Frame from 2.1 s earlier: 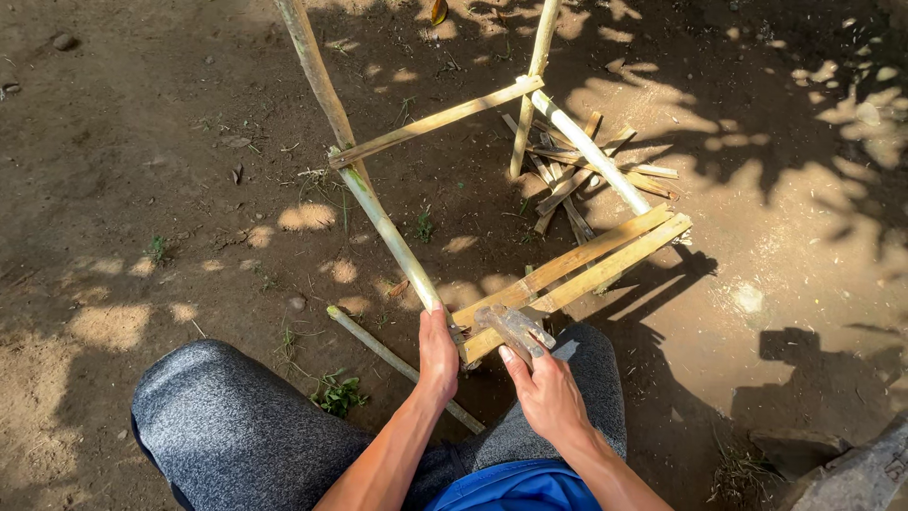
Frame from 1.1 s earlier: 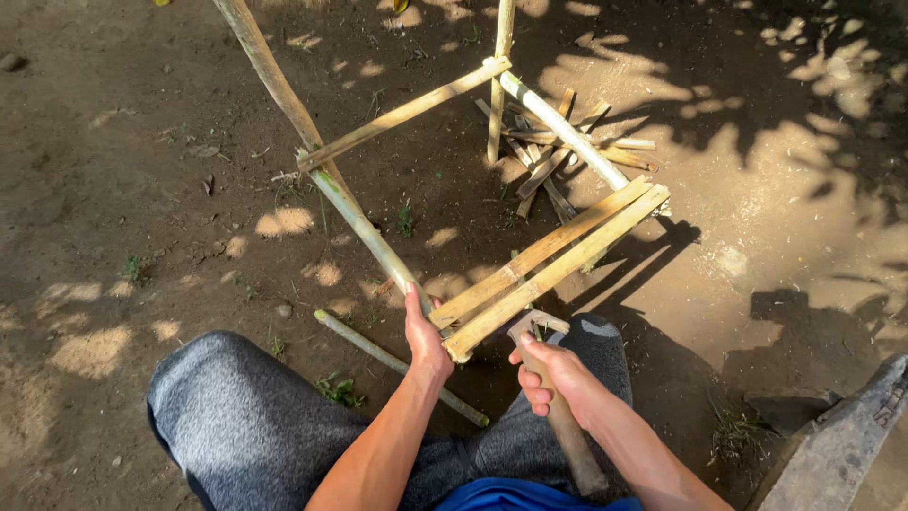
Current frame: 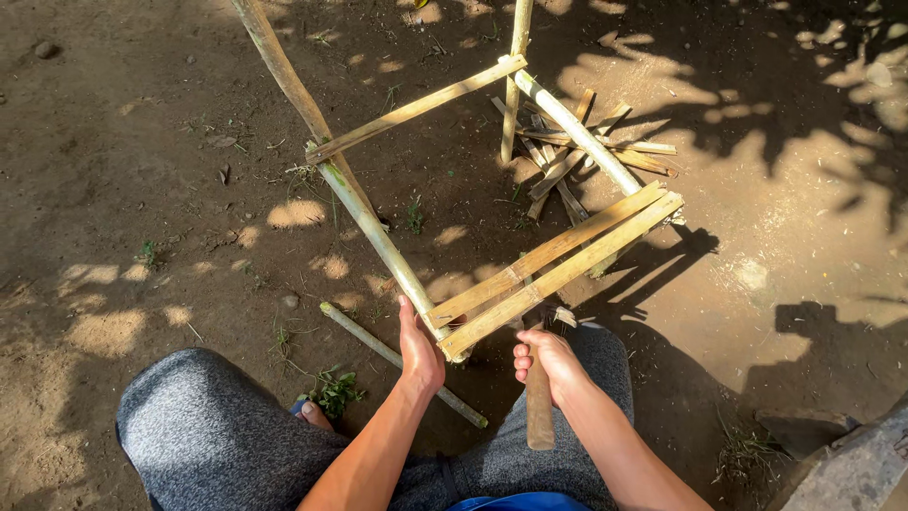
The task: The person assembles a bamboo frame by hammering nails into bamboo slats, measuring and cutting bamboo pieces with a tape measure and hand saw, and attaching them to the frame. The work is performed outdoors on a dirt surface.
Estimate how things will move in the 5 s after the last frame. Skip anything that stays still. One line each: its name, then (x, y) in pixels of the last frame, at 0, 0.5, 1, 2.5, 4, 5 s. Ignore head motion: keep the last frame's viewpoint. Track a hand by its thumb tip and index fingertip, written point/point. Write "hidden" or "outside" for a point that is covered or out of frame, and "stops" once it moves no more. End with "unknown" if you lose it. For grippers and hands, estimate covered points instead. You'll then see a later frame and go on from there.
claw hammer: (539, 376) (493, 391) (437, 407) (414, 438) (418, 449) (442, 462)
left hand: (400, 296)/(444, 296) (416, 304)/(429, 317) (403, 317)/(409, 329) (403, 344)/(410, 313) (430, 328)/(440, 324) (419, 372)/(424, 376)
right hand: (521, 331)/(526, 337) (502, 349)/(493, 349) (465, 364)/(467, 368) (420, 404)/(432, 400) (438, 404)/(431, 419) (438, 435)/(463, 440)

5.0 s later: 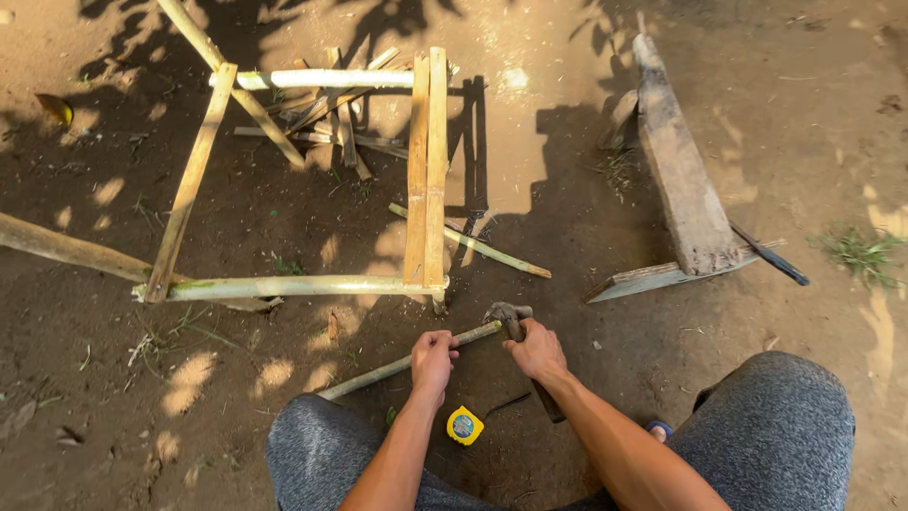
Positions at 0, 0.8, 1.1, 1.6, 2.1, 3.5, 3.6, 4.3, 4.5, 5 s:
claw hammer: (526, 355) (543, 354) (558, 370) stops
yellow tape measure: (464, 424) (464, 424) (464, 424) (469, 434) (475, 443) (502, 370) (497, 372) (485, 366) stops
greenish round stick: (406, 363) (480, 352) (493, 367) (522, 398) (485, 401) (474, 383) stops
left hand: (447, 335)/(452, 335) (447, 362)/(439, 343) (457, 367)/(454, 352) (500, 365)/(498, 348) (451, 410)/(447, 396) (488, 351)/(494, 365) (483, 351)/(489, 365) (471, 348)/(471, 350) stops
right hand: (505, 343)/(519, 328) (539, 359)/(539, 348) (517, 376)/(516, 367) (506, 380)/(497, 372) (479, 466)/(465, 422) (503, 351)/(495, 332) (494, 345)/(489, 337) (484, 351)/(483, 360) (481, 352)/(483, 364) (480, 355)/(479, 367)

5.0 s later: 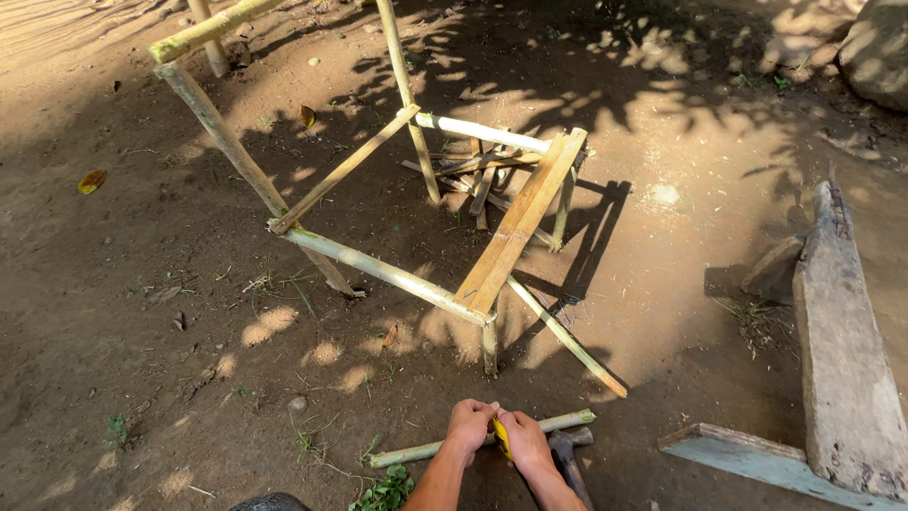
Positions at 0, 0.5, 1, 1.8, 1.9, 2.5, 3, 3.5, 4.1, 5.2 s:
claw hammer: (572, 473) (572, 473) (572, 473) (572, 473) (572, 473) (572, 473) (572, 473) (572, 473) (572, 473) (563, 451)
left hand: (496, 404)/(492, 413) (499, 408)/(495, 420) (490, 411)/(493, 413) (501, 411)/(496, 422) (502, 410)/(497, 424) (502, 406)/(497, 421) (477, 388)/(474, 400) (485, 391)/(481, 403) (492, 408)/(486, 415) (500, 357)/(504, 360)
right hand: (502, 412)/(497, 428) (504, 412)/(499, 426) (500, 405)/(499, 411) (504, 414)/(503, 423) (504, 413)/(502, 425) (502, 417)/(506, 426) (501, 430)/(505, 431) (495, 423)/(497, 430) (503, 416)/(510, 436) (552, 464)/(571, 441)

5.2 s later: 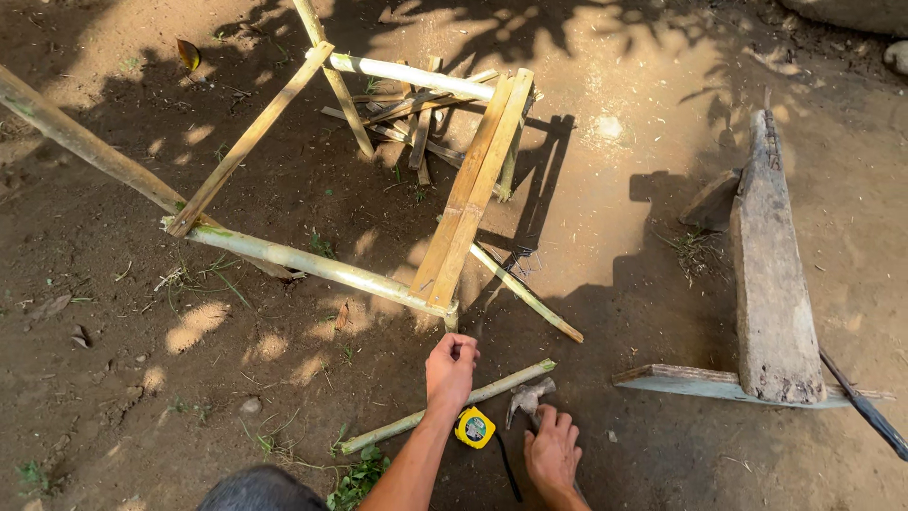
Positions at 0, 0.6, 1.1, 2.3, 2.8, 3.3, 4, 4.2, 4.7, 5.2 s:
claw hammer: (538, 422) (540, 418) (521, 260) (510, 227) (500, 315) (518, 356) (597, 418) (611, 440) stops
pale peeled round stick: (519, 288) (519, 288) (519, 288) (519, 288) (519, 288) (519, 288) (519, 288) (512, 289) (476, 306) (509, 326)
greenish round stick: (454, 405) (454, 405) (454, 405) (454, 405) (470, 389) (490, 370) (471, 408) (485, 414) (493, 410) (493, 410)
flat bamboo slat, darker: (460, 186) (478, 182) (481, 174) (450, 169) (445, 188) stops
flat bamboo slat, lighter: (482, 189) (497, 182) (501, 170) (469, 189) stops
left hand: (470, 345)/(474, 348) (486, 285)/(474, 262) (483, 255)/(466, 228) (426, 242)/(407, 214) (482, 359)/(481, 348) (475, 380)/(473, 354) (515, 383)/(508, 368) (517, 385)/(510, 376) (510, 362)/(505, 364) (513, 387)/(503, 391)
right hand: (527, 434)/(543, 410) (551, 375)/(533, 393) (527, 222)/(503, 228) (517, 214)/(508, 225) (494, 338)/(510, 321) (512, 381)/(527, 369) (572, 408)/(582, 397) (572, 354)/(584, 334) (521, 384)/(516, 382) (536, 292)/(540, 280)

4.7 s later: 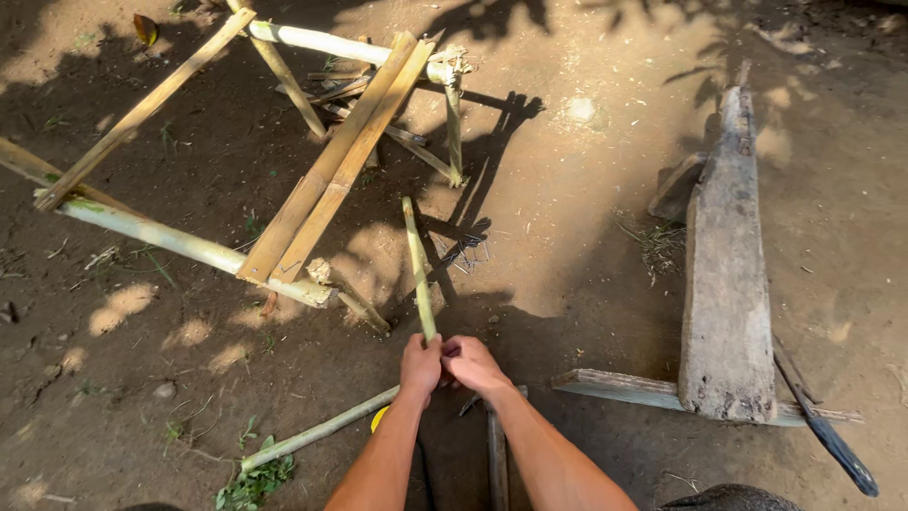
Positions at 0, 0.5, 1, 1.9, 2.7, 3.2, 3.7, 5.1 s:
pale peeled round stick: (420, 277) (440, 287) (417, 268) (434, 140) (375, 122) (367, 110) (364, 112) (332, 110)
left hand: (435, 336)/(433, 338) (433, 361)/(426, 364) (411, 354)/(407, 359) (404, 255)/(388, 232) (355, 242)/(339, 217) (358, 234)/(340, 216) (348, 259)/(332, 226) (337, 261)/(319, 239)
right hand: (442, 358)/(440, 355) (474, 264)/(482, 253) (472, 265)/(479, 260) (456, 132)/(441, 146) (413, 125)/(410, 144) (397, 131)/(398, 145) (384, 146)/(390, 158) (336, 233)/(330, 228)

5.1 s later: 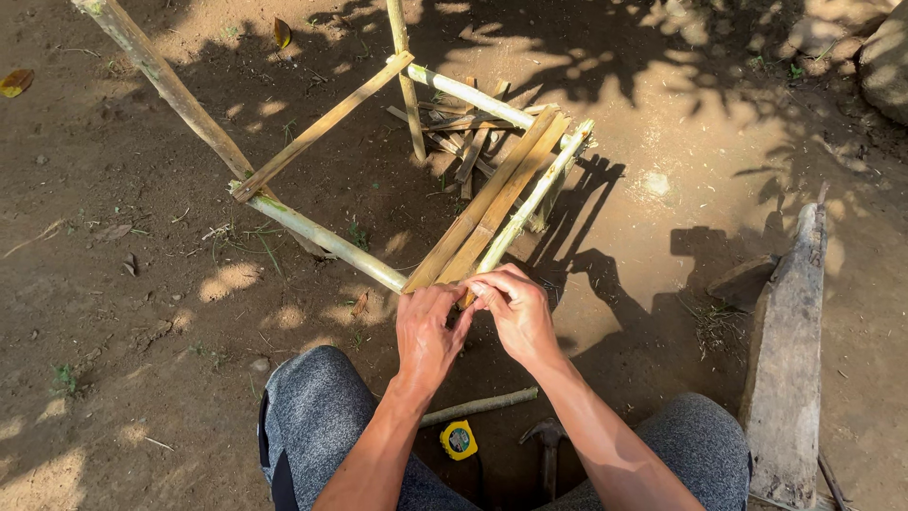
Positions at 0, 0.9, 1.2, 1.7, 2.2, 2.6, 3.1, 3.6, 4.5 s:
left hand: (470, 312)/(463, 292) (470, 308)/(461, 289) (469, 305)/(461, 287) (470, 301)/(460, 285) (469, 299)/(467, 270) (470, 297)/(472, 260) (473, 300)/(477, 261) (474, 298)/(475, 258) (479, 306)/(473, 277)
right hand: (475, 288)/(468, 282) (472, 289)/(468, 288) (475, 289)/(473, 288) (533, 263)/(526, 269) (597, 155)/(594, 154) (599, 135)/(595, 132) (592, 130)/(586, 125) (595, 144)/(588, 149) (545, 245)/(522, 255)

